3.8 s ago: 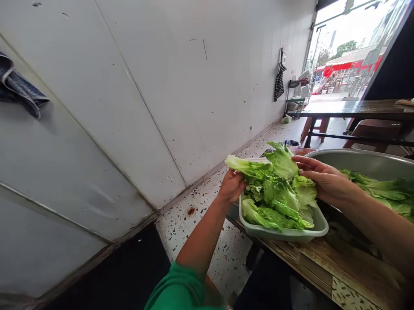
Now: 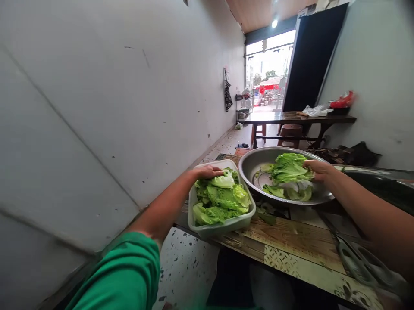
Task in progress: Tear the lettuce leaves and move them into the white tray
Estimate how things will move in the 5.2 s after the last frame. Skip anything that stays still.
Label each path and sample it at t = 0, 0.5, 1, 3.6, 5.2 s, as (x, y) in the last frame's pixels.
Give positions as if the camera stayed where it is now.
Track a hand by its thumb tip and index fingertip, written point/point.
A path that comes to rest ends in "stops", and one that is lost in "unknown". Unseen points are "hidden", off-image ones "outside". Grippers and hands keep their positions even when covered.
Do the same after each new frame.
large bunch of lettuce leaves: (288, 172) (278, 165) (232, 160) (196, 173) hidden
left hand: (221, 170)/(222, 170) (267, 180)/(272, 154) (227, 149)/(231, 156) (195, 160)/(196, 162) (224, 197)/(226, 182)

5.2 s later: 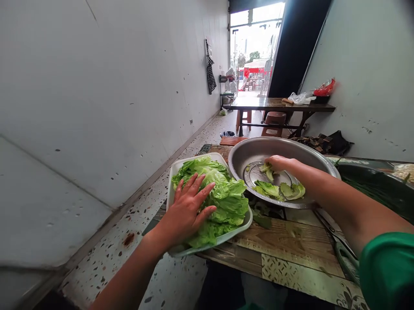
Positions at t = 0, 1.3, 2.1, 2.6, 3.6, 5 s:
small pale lettuce pieces: (267, 171) (197, 205) (197, 213) (196, 213) hidden hidden
small green lettuce scraps: (268, 189) hidden (259, 188) (288, 167) hidden hidden
left hand: (214, 206)/(215, 185) (194, 213)/(193, 190) (201, 223)/(199, 205) (203, 219)/(198, 203) (207, 187)/(207, 170) (235, 210)/(231, 203)
right hand: (271, 168)/(269, 165) (220, 199)/(208, 201) (264, 191)/(256, 188) (286, 169)/(281, 168) (209, 185)/(205, 180) (244, 161)/(244, 163)

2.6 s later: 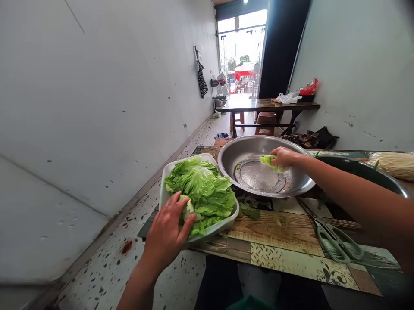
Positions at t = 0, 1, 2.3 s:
left hand: (193, 213)/(189, 200) (197, 184)/(197, 169) (223, 203)/(221, 198)
right hand: (271, 163)/(267, 163) (198, 181)/(195, 178) (233, 159)/(233, 161)

